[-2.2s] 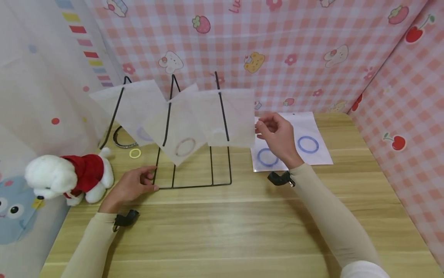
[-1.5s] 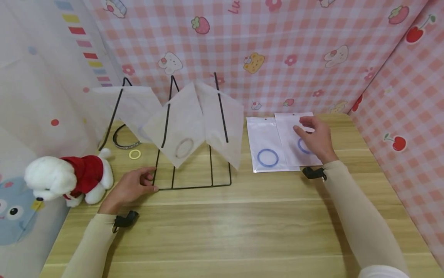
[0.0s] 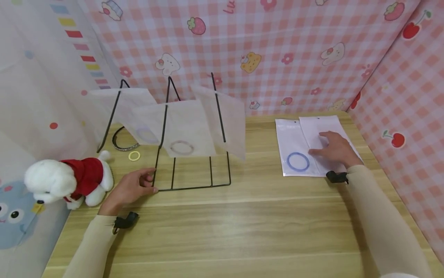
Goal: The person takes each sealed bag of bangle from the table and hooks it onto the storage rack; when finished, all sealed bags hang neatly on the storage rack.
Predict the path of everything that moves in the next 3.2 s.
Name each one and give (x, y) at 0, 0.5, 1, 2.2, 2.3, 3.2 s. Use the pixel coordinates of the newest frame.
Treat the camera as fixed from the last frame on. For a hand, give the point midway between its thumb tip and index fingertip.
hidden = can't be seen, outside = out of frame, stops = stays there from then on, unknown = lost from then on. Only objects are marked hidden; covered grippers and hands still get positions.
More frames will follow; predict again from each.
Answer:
sealed bag with blue bangle: (327, 142) (329, 144) (335, 147) (317, 147) (314, 146) (288, 152)
right hand: (310, 142) (330, 139) (335, 139) (330, 131) (328, 132) (310, 146)

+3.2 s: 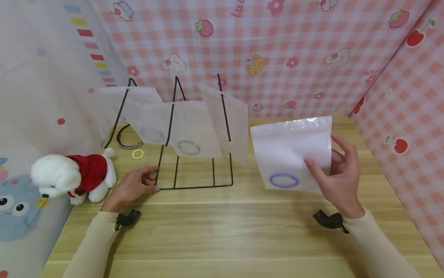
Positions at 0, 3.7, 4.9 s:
sealed bag with blue bangle: (293, 153) (130, 150) (135, 115)
right hand: (314, 148) (152, 138) (164, 125)

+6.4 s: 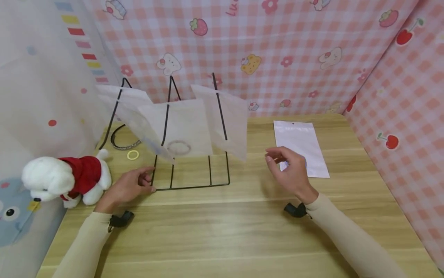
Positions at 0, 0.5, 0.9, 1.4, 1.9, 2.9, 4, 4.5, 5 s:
sealed bag with blue bangle: (300, 144) (300, 144) (300, 144) (299, 149) (302, 149) (296, 148) (290, 164) (261, 173) (222, 173)
right hand: (263, 154) (293, 139) (302, 137) (303, 140) (304, 142) (305, 133) (302, 152) (274, 161) (240, 163)

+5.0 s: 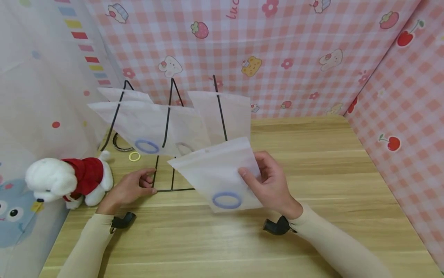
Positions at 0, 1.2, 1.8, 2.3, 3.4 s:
sealed bag with blue bangle: (221, 175) (186, 168) (183, 157) (181, 136) (176, 128)
right hand: (240, 164) (203, 158) (202, 148) (202, 130) (200, 123)

